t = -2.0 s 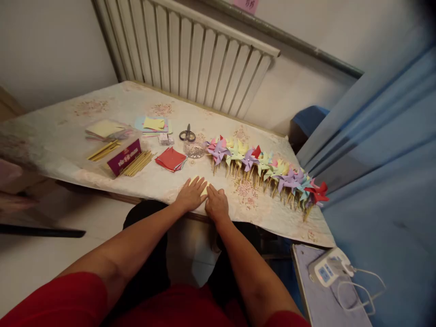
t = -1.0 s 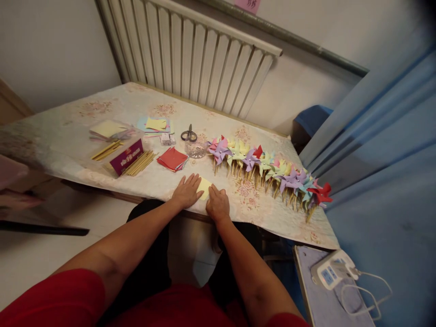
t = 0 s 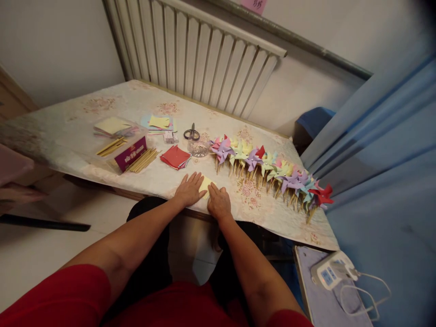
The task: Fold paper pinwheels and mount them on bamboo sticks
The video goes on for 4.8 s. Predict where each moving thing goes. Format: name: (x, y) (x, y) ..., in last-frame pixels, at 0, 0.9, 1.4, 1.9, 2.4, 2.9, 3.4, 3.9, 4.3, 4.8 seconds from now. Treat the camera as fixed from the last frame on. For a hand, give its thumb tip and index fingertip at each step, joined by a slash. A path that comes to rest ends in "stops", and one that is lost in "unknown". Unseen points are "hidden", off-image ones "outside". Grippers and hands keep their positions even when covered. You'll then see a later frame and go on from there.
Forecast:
left hand: (206, 191)/(204, 178) (205, 191)/(204, 178) (197, 188)/(201, 179) (189, 188)/(191, 178) (202, 189)/(205, 180) (202, 191)/(203, 180) (203, 193)/(203, 181) (204, 194)/(203, 181) (202, 189)/(200, 175) (197, 181)/(196, 173)

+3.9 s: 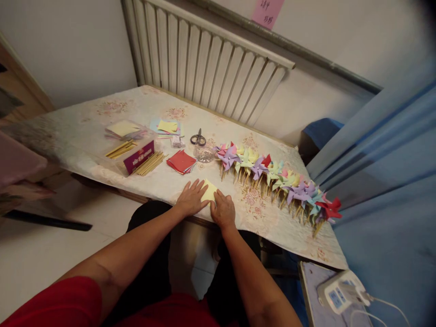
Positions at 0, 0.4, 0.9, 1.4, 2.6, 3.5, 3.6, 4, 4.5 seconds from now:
yellow slit paper square for a pinwheel: (208, 191) (208, 191) (211, 190) (213, 179) (213, 161) (212, 167) (211, 166) (206, 156) (206, 156)
left hand: (208, 200)/(208, 187) (207, 195)/(205, 181) (202, 187)/(201, 179) (211, 179)/(211, 174) (206, 156)/(212, 166) (214, 172)/(212, 176) (214, 171)/(211, 175) (209, 162)/(208, 162) (208, 162)/(208, 162)
right hand: (213, 201)/(214, 192) (213, 201)/(215, 192) (214, 200)/(217, 191) (227, 194)/(229, 189) unknown

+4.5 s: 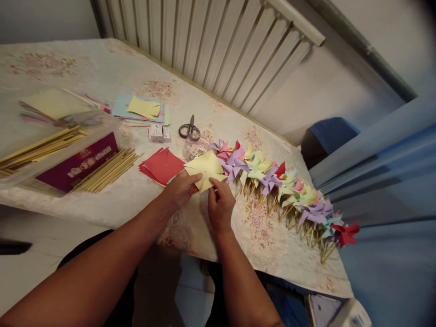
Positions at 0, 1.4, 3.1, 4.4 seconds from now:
yellow slit paper square for a pinwheel: (206, 170) (213, 178) (211, 179) (221, 183)
left hand: (206, 174)/(205, 173) (213, 184)/(205, 192) (209, 185)/(206, 188) (217, 187)/(217, 188)
right hand: (214, 188)/(208, 179) (217, 186)/(215, 190) (235, 178)/(229, 184) (220, 184)/(222, 179)

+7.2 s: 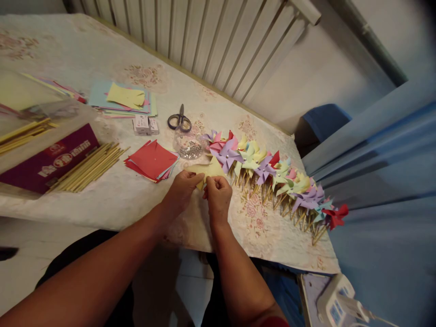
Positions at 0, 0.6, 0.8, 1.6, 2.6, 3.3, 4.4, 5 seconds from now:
yellow slit paper square for a pinwheel: (206, 173) (207, 173) (207, 173) (203, 170) (207, 187) (212, 178) (209, 175) (203, 169)
left hand: (206, 176)/(201, 181) (208, 177)/(203, 185) (208, 176)/(201, 184) (203, 173)/(202, 178) (205, 192)/(204, 192) (204, 173)/(206, 176) (209, 180)/(205, 185) (202, 174)/(201, 176)
right hand: (209, 177)/(208, 184) (209, 177)/(209, 186) (210, 177)/(209, 185) (231, 171)/(232, 171) (207, 188)/(207, 186) (213, 181)/(212, 175) (208, 179)/(208, 174) (223, 176)/(219, 178)

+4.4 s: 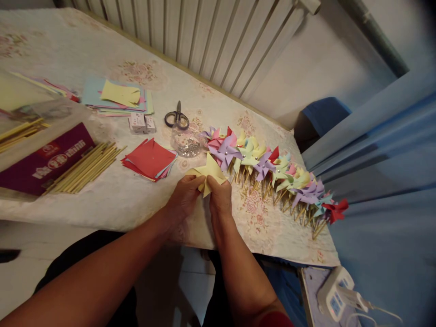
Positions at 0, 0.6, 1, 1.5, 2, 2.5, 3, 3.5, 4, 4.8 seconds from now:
yellow slit paper square for a pinwheel: (208, 173) (202, 167) (198, 165) (203, 166) (207, 167) (206, 168) (207, 168) (206, 169) (209, 186) (212, 181)
left hand: (207, 177)/(204, 183) (201, 172)/(200, 174) (197, 168)/(189, 174) (202, 173)/(196, 179) (205, 175)/(200, 181) (204, 175)/(198, 181) (204, 175)/(196, 183) (204, 174)/(203, 176) (208, 188)/(206, 186) (207, 179)/(205, 182)
right hand: (207, 176)/(207, 172) (222, 173)/(218, 176) (202, 184)/(199, 178) (206, 176)/(205, 182) (208, 176)/(207, 183) (207, 175)/(205, 182) (207, 176)/(204, 184) (230, 168)/(227, 173) (206, 184)/(207, 184) (211, 181)/(213, 183)

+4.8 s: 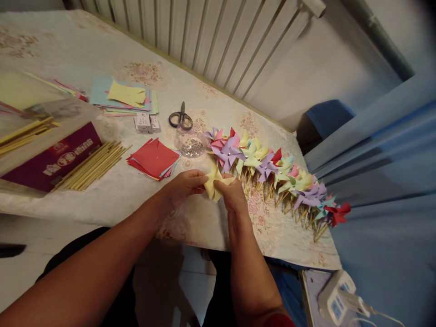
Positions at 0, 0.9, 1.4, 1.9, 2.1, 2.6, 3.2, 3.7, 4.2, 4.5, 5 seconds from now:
yellow slit paper square for a pinwheel: (215, 181) (212, 175) (206, 172) (200, 167) (202, 167) (207, 170) (209, 171) (208, 170) (208, 175) (211, 181) (211, 180)
left hand: (210, 179)/(208, 182) (212, 179)/(213, 180) (208, 174)/(204, 176) (201, 166)/(194, 172) (203, 168)/(200, 174) (208, 173)/(203, 180) (208, 175)/(203, 180) (208, 174)/(202, 178) (208, 178)/(206, 177) (210, 184)/(208, 182) (210, 183)/(212, 183)
right hand: (214, 181)/(216, 183) (211, 178)/(211, 178) (224, 171)/(219, 172) (208, 183)/(203, 176) (205, 180)/(203, 181) (211, 177)/(210, 182) (212, 176)/(212, 183) (211, 176)/(211, 183) (215, 176)/(216, 177) (209, 182)/(207, 181) (209, 181)/(208, 181)

